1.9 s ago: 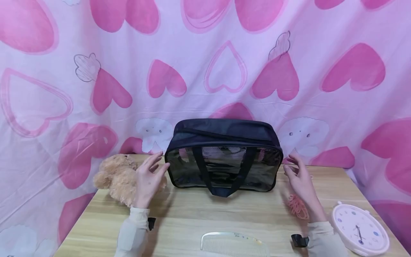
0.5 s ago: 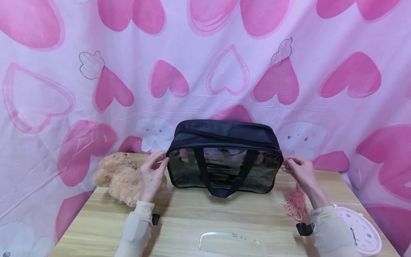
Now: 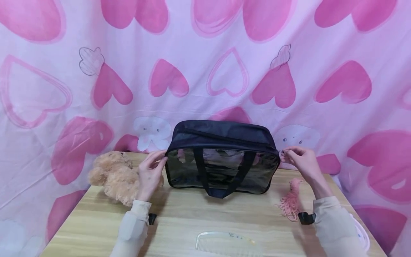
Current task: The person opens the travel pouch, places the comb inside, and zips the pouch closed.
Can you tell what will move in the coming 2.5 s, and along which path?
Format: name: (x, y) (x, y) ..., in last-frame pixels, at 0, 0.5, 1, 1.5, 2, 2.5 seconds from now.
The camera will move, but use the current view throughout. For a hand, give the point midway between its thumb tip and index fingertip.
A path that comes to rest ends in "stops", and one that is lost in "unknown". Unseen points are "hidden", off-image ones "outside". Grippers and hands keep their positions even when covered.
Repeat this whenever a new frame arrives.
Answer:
right hand: (285, 152) (283, 142) (274, 136) (261, 131) (246, 127) (230, 124)

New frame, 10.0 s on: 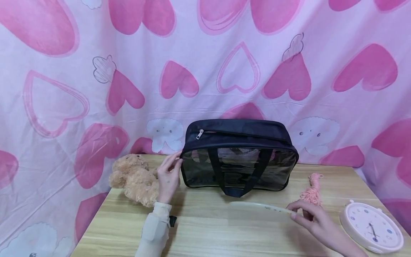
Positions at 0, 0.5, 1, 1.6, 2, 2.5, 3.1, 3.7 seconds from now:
pale translucent comb: (262, 212) (273, 189) (281, 171) (288, 149) (284, 140) (273, 133) (266, 133) (261, 135)
right hand: (291, 215) (307, 198) (319, 179) (328, 158) (323, 148) (307, 133) (294, 130) (277, 129)

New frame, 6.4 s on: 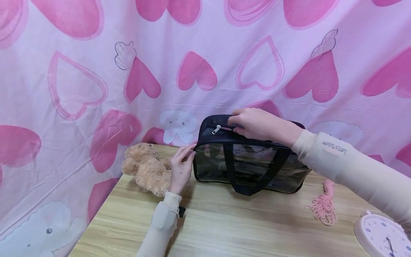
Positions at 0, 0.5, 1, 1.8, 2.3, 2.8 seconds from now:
right hand: (232, 130) (217, 132) (215, 131) (218, 132) (217, 131) (221, 127)

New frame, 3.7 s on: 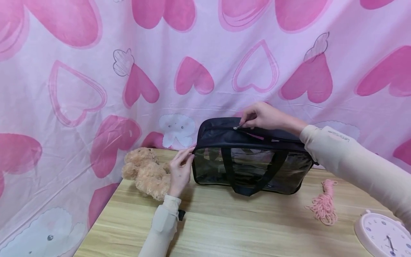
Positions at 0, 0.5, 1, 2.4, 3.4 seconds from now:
right hand: (243, 126) (259, 126) (287, 129) (322, 157) (316, 167)

